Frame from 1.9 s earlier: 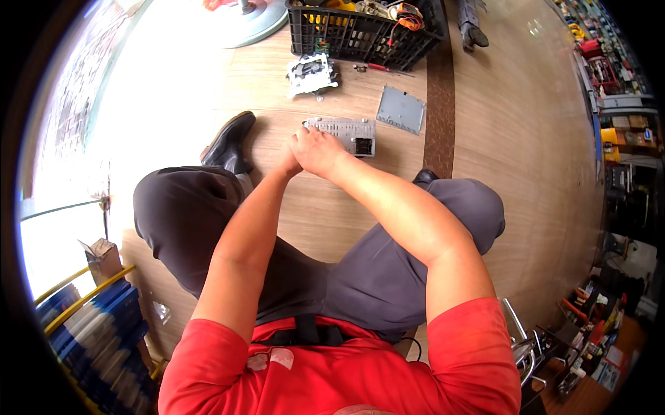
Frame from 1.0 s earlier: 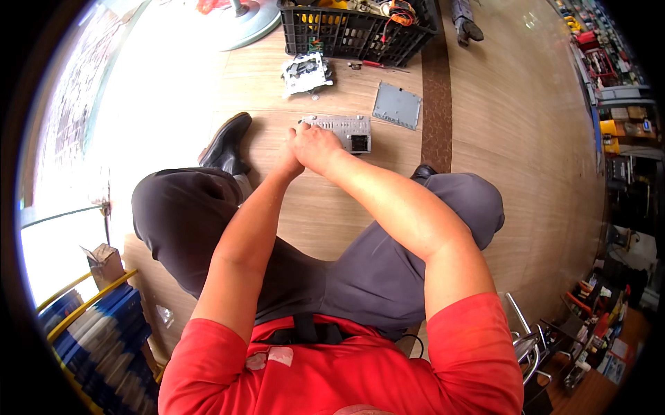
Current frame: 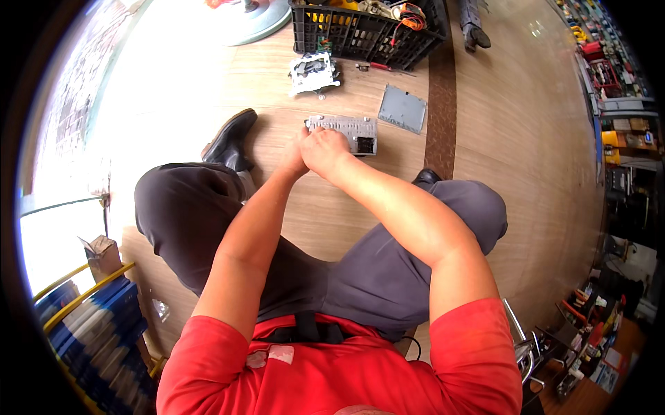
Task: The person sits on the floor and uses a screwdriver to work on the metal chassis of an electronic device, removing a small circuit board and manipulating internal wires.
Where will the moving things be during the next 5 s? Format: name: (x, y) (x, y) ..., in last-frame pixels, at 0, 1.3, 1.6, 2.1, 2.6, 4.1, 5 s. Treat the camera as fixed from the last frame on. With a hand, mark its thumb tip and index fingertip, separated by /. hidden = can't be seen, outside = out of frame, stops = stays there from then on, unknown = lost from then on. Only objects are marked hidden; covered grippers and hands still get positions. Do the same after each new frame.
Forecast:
right hand: (311, 146)/(313, 140) (329, 136)/(331, 135) (328, 137)/(334, 136) (323, 140)/(332, 138) (329, 141)/(333, 139) (306, 148)/(304, 139) (311, 146)/(312, 141)

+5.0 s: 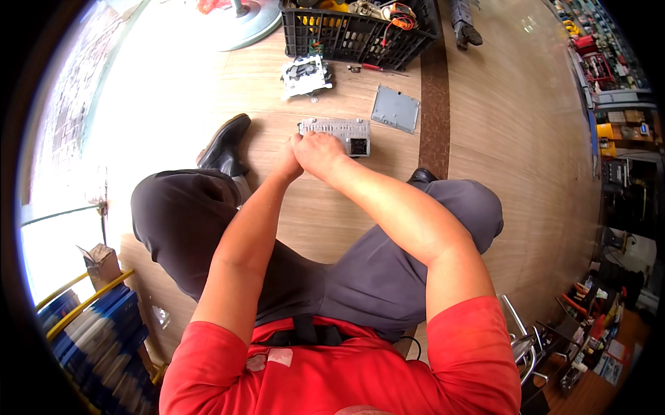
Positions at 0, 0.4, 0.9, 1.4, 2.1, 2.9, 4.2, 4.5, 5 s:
green-handled screwdriver: hidden hidden hidden hidden hidden hidden (407, 65) (417, 50) (397, 38)
left hand: (309, 151)/(304, 145) (308, 149)/(304, 145) (311, 152)/(306, 145) (312, 152)/(308, 145) (309, 150)/(306, 146) (309, 150)/(308, 148) (301, 147)/(299, 144) (309, 121)/(305, 122) (346, 58)/(344, 70)
right hand: (305, 150)/(305, 144) (305, 147)/(305, 140) (303, 149)/(304, 144) (304, 149)/(303, 143) (307, 149)/(307, 142) (321, 126)/(324, 123) (405, 64)/(405, 59) (419, 51)/(419, 43) (386, 45)/(384, 57)

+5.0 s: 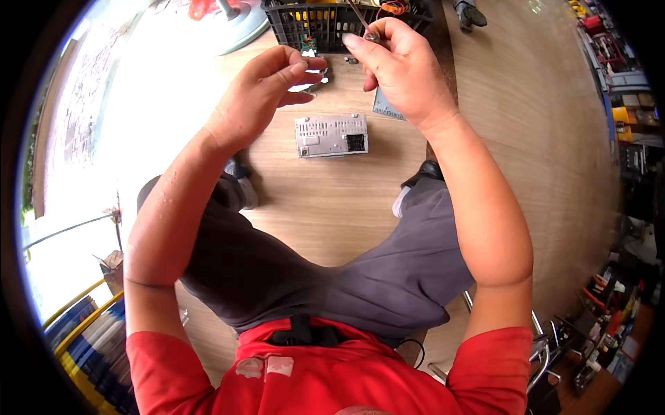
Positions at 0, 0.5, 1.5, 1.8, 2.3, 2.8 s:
green-handled screwdriver: (365, 25) (364, 38) (377, 51) (375, 50) (350, 63) (354, 52)
left hand: (308, 56)/(310, 70) (324, 53)/(320, 53) (337, 68)/(331, 60) (336, 72)/(330, 62) (327, 77)/(322, 65) (322, 87)/(322, 74)
right hand: (351, 35)/(355, 48) (332, 39)/(326, 47) (353, 53)/(346, 59) (350, 54)/(344, 61) (339, 61)/(335, 69) (326, 60)/(326, 71)

